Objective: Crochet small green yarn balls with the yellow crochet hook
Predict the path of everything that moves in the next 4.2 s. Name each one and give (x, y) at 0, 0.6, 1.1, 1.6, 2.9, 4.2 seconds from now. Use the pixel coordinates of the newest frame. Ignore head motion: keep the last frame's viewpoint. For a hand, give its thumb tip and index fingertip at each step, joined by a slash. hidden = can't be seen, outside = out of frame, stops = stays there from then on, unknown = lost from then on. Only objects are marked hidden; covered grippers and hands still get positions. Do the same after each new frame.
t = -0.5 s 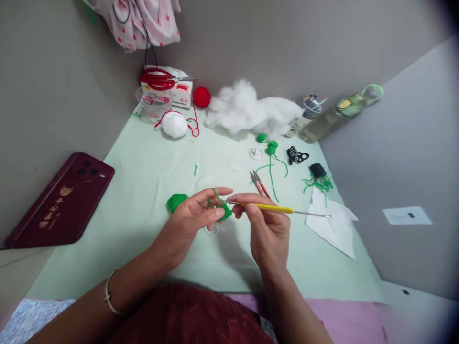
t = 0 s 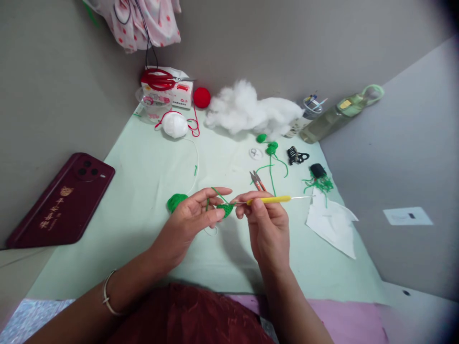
yellow crochet hook: (271, 200) (255, 247) (270, 214) (267, 208) (288, 220) (271, 216)
left hand: (226, 208)/(229, 193) (225, 208)/(222, 187) (229, 207)/(229, 185) (226, 208)/(230, 191) unknown
right hand: (254, 198)/(242, 200) (233, 222)/(219, 213) (240, 207)/(229, 204) (245, 203)/(234, 203) (250, 212)/(239, 205) (237, 210)/(226, 204)

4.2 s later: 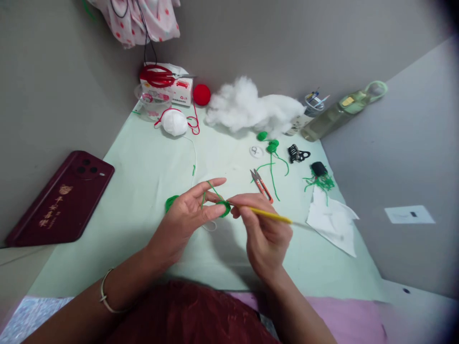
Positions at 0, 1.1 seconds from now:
yellow crochet hook: (271, 215) (244, 250)
right hand: (237, 209)/(226, 203) (233, 217)/(221, 209)

